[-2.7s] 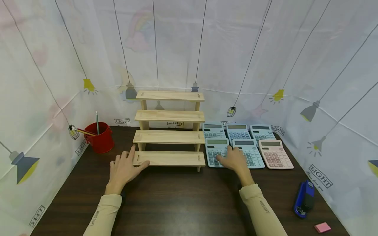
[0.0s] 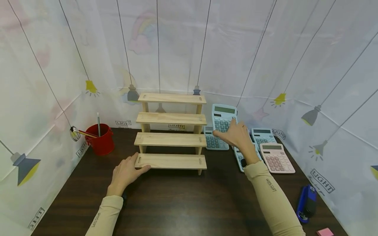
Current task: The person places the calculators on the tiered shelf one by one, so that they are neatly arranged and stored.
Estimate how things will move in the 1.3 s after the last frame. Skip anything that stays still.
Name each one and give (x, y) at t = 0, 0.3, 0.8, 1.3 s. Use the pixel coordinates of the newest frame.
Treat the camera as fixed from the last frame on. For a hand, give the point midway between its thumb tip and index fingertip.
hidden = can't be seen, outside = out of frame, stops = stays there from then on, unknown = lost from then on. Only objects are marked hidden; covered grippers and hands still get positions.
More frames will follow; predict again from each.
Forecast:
light blue calculator: (224, 120) (218, 107) (207, 99) (201, 96)
right hand: (230, 124) (223, 112) (212, 103) (206, 100)

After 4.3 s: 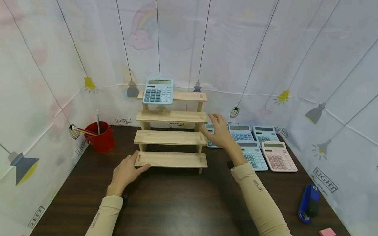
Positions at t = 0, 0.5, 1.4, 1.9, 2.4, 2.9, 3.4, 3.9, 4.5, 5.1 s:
light blue calculator: (251, 156) (251, 156) (250, 155) (250, 156) (250, 155) (249, 156) (247, 158) (244, 152) (236, 133) (226, 113)
right hand: (211, 121) (233, 144) (255, 159) (256, 158) (254, 160) (253, 161) (253, 162) (249, 156) (241, 138) (231, 119)

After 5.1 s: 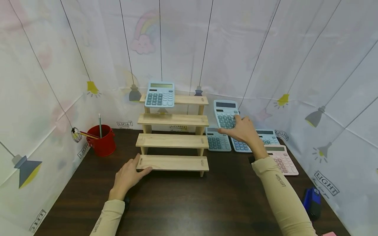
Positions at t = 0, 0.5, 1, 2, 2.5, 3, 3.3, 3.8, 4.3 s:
light blue calculator: (227, 116) (215, 103) (208, 99) (195, 97) (191, 96) stops
right hand: (232, 122) (221, 109) (213, 104) (201, 103) (198, 102) (195, 103) (196, 102) (205, 103) (229, 121)

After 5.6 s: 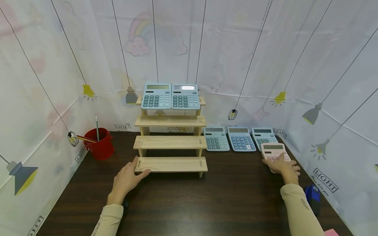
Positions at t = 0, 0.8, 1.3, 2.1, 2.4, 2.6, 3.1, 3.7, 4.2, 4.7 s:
pink calculator: (277, 157) (276, 158) (273, 159) (263, 156) (256, 152) (249, 147) (230, 134) (216, 124) (213, 123) (202, 124)
right hand: (278, 155) (277, 159) (274, 160) (266, 158) (258, 154) (251, 149) (234, 136) (220, 127) (217, 127) (208, 130)

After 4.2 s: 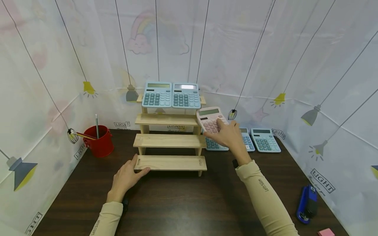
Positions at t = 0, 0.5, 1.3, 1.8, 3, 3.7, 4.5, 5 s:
pink calculator: (213, 123) (203, 123) (190, 123) (185, 121) (166, 118) (158, 117) stops
right hand: (217, 126) (208, 130) (196, 128) (189, 124) (176, 126) (169, 125) (171, 125) (193, 130)

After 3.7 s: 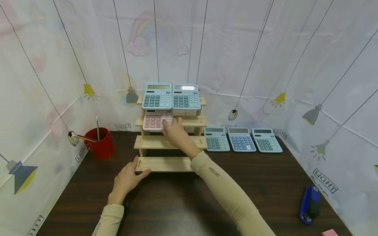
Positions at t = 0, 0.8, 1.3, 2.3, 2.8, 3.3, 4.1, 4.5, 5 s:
right hand: (169, 126) (171, 126) (193, 131) (228, 139) (224, 140) (221, 140) (220, 142) (221, 144) (224, 143)

